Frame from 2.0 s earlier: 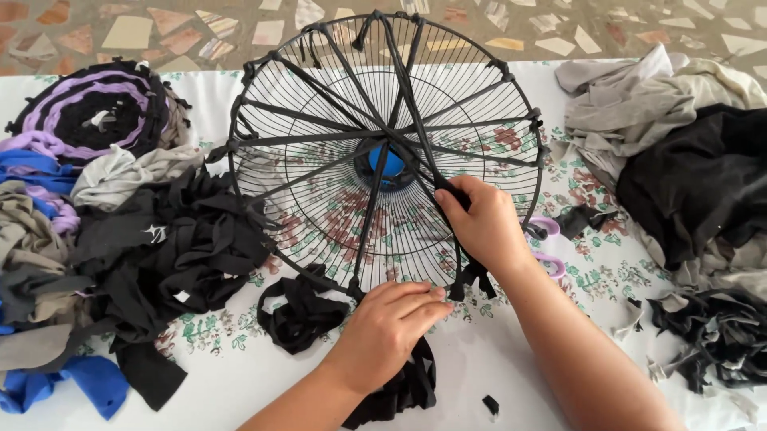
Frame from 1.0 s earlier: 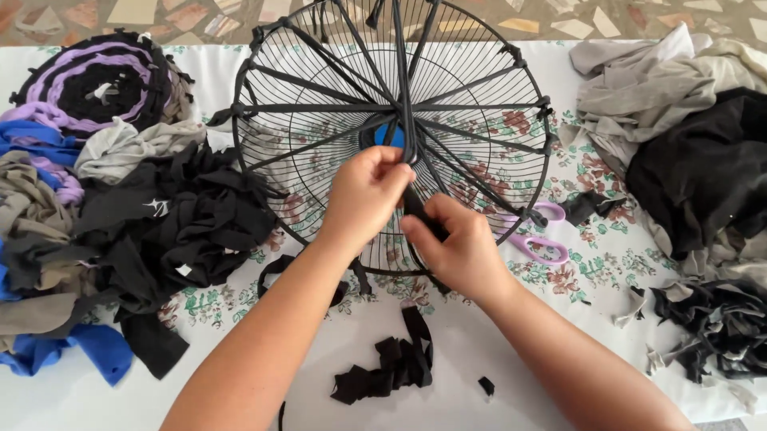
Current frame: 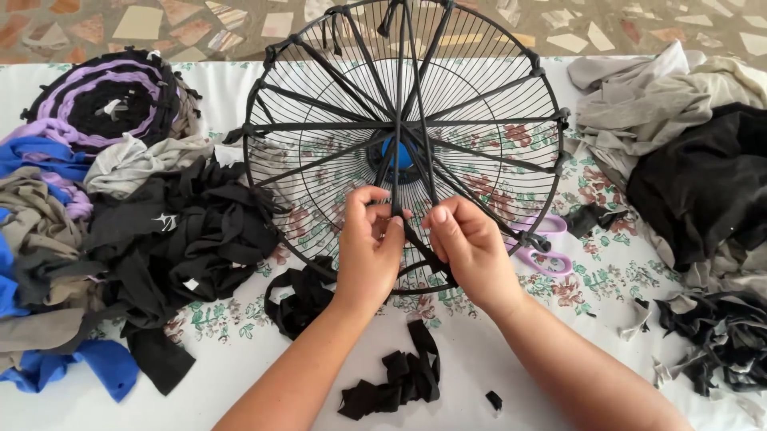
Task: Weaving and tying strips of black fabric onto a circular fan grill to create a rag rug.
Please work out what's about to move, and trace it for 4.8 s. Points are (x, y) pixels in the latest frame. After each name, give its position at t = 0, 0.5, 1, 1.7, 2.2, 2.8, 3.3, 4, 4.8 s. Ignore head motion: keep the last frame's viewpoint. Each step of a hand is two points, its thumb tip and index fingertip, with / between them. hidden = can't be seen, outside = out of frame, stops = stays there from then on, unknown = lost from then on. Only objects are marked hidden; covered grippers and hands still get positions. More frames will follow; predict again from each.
round black wire fan grill: (403, 144) (396, 143) (402, 145) (392, 142) (393, 141) (396, 143) (396, 145) (394, 158) (394, 153)
black fabric strip: (400, 150) (405, 145) (399, 143) (387, 145) (396, 145) (401, 150) (403, 153) (417, 159) (412, 165)
left hand: (398, 217)/(390, 198) (416, 230)/(416, 238) (405, 238)/(413, 245) (404, 244)/(412, 249) (409, 240)/(421, 245) (413, 236)/(423, 243) (423, 218)/(416, 213) (461, 290)/(448, 299) (385, 265)/(391, 257)
right hand: (438, 212)/(432, 225) (441, 205)/(421, 212) (451, 25)/(459, 40) (381, 125)/(408, 137) (411, 202)/(415, 204) (426, 258)/(431, 252) (442, 321)/(426, 312) (448, 226)/(418, 211) (429, 298)/(448, 308)

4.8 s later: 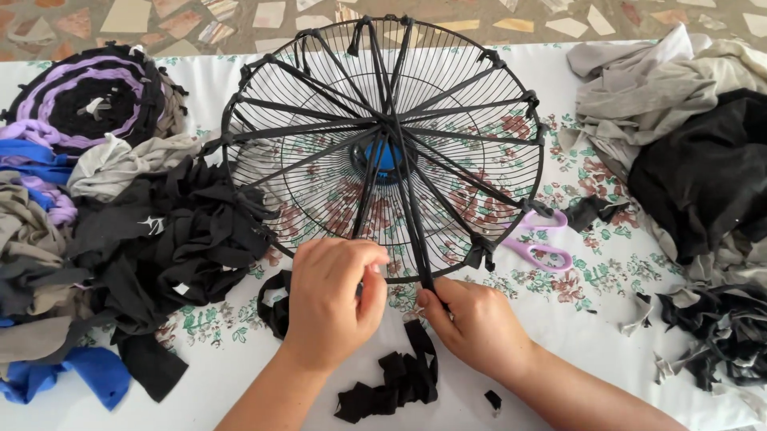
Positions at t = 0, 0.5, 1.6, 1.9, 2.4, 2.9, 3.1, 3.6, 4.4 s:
round black wire fan grill: (383, 150) (381, 145) (382, 145) (385, 144) (382, 149) (385, 143) (397, 143) (404, 134) (405, 139)
black fabric strip: (403, 162) (400, 157) (402, 159) (404, 155) (400, 159) (397, 153) (407, 151) (405, 147) (417, 150)
left hand: (374, 265)/(380, 258) (390, 292)/(396, 291) (418, 289)/(430, 267) (419, 288)/(428, 266) (414, 278)/(427, 258) (402, 284)/(395, 254) (404, 286)/(398, 234) (406, 274)/(400, 264) (412, 280)/(402, 267)
right hand: (422, 297)/(442, 307) (421, 296)/(447, 306) (428, 297)/(442, 300) (424, 307)/(439, 297) (439, 256)/(424, 244) (419, 265)/(422, 261) (423, 265)/(432, 265) (428, 263)/(428, 251) (425, 283)/(433, 275)

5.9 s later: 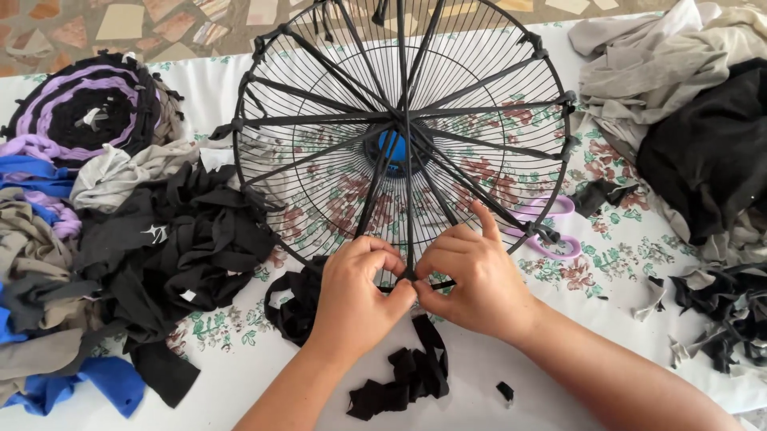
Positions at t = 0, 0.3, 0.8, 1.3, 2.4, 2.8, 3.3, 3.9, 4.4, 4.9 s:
left hand: (407, 285)/(395, 278) (407, 287)/(396, 278) (413, 286)/(397, 280) (418, 286)/(404, 282) (393, 236)/(363, 228) (376, 261)/(378, 246) (423, 285)/(400, 283) (443, 292)/(419, 299) stops
right hand: (423, 287)/(431, 280) (427, 284)/(429, 277) (430, 287)/(430, 278) (428, 292)/(439, 282) (434, 343)/(445, 346) (438, 318)/(475, 293) (464, 240)/(481, 239) (422, 119)/(415, 115) (399, 135)/(385, 119) (404, 162)/(392, 153)

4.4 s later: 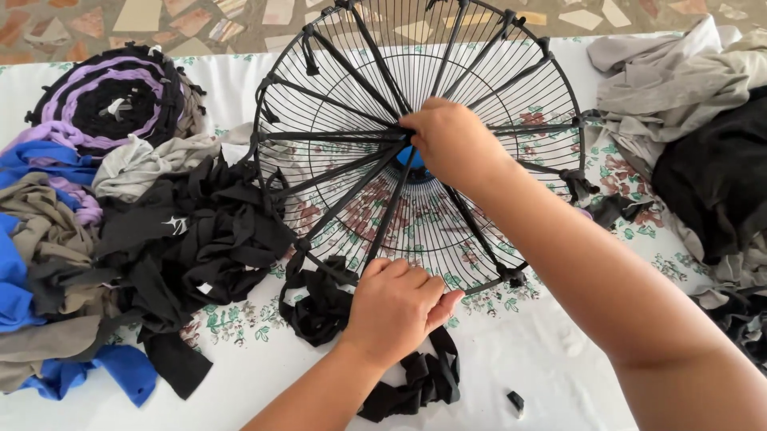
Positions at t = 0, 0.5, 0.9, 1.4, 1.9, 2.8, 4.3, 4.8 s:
long black fabric strip: (422, 380) (422, 380) (422, 380) (422, 380) (422, 380) (422, 380) (510, 276) (496, 302)
left hand: (458, 295)/(431, 299) (459, 291)/(431, 297) (459, 294)/(426, 301) (457, 294)/(427, 299) (458, 297)/(425, 302) (438, 279)/(438, 262) (444, 319)/(467, 283) (418, 282)/(423, 255)
right hand: (418, 137)/(405, 121) (420, 164)/(408, 155) (436, 144)/(415, 130) (437, 119)/(403, 104) (406, 116)/(416, 114) (457, 354)/(431, 335) (599, 203)/(583, 210) (586, 215)/(592, 212)

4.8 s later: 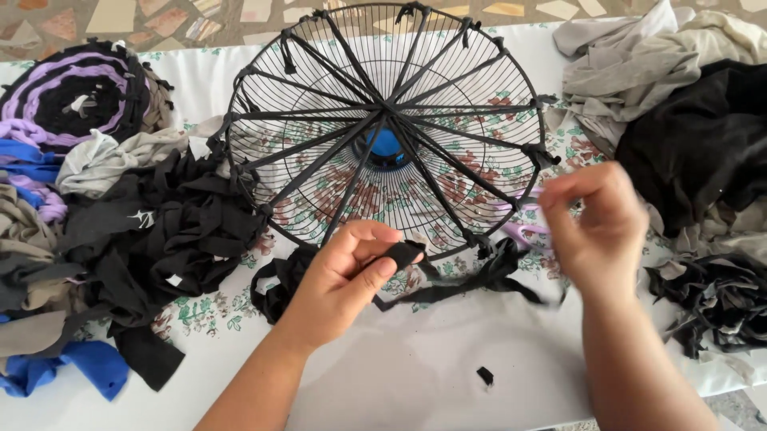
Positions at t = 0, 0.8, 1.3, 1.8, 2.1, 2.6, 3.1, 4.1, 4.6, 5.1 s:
long black fabric strip: (461, 283) (471, 290) (459, 291) (408, 298) (399, 282) (402, 300) (425, 290) (378, 303) stops
purple-handled scissors: (525, 220) (525, 220) (529, 227) (529, 310) (496, 263) (499, 235) (460, 230) (424, 275) (429, 273) (443, 275)
left hand: (390, 267)/(394, 240) (417, 287)/(391, 269) (389, 256)/(362, 241) (341, 232)/(297, 215) (337, 229)/(302, 212) (358, 239)/(321, 230) (430, 286)/(410, 246) (332, 229)/(293, 202) (339, 229)/(301, 212) (351, 237)/(309, 229)
right hand: (552, 196)/(558, 193) (565, 227)/(561, 218) (536, 243)/(539, 215) (573, 311)/(555, 295) (529, 287)/(517, 249) (522, 271)/(513, 234) (447, 276)/(451, 254) (442, 319)/(446, 298) (447, 317)/(452, 293) (459, 308)/(475, 298)

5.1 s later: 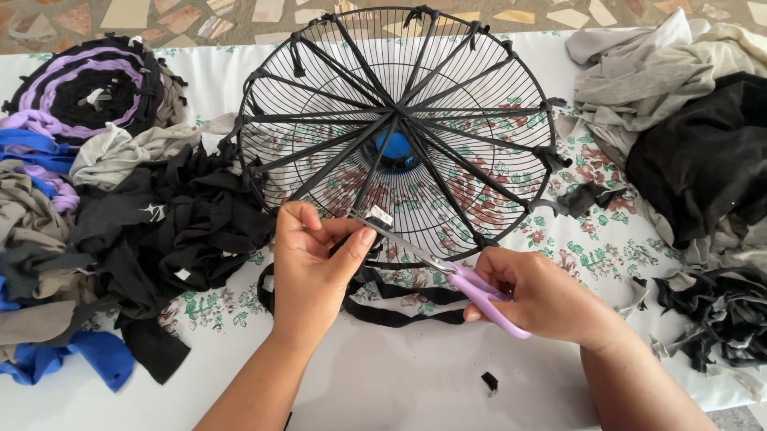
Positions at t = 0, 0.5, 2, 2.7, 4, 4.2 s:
long black fabric strip: (389, 299) (389, 314) (420, 295) (469, 265) (485, 270) (476, 281)
purple-handled scissors: (453, 273) (455, 298) (606, 210) stops
left hand: (363, 233)/(321, 225) (394, 276)/(403, 255) (378, 257)/(389, 255) (388, 312)/(392, 319) (438, 290)/(441, 302) (452, 297)/(455, 312)
right hand: (467, 308)/(482, 298) (471, 348)/(482, 319) (501, 291)/(496, 276) (601, 222)/(586, 221) (546, 242)/(531, 223) (488, 299)/(479, 304)

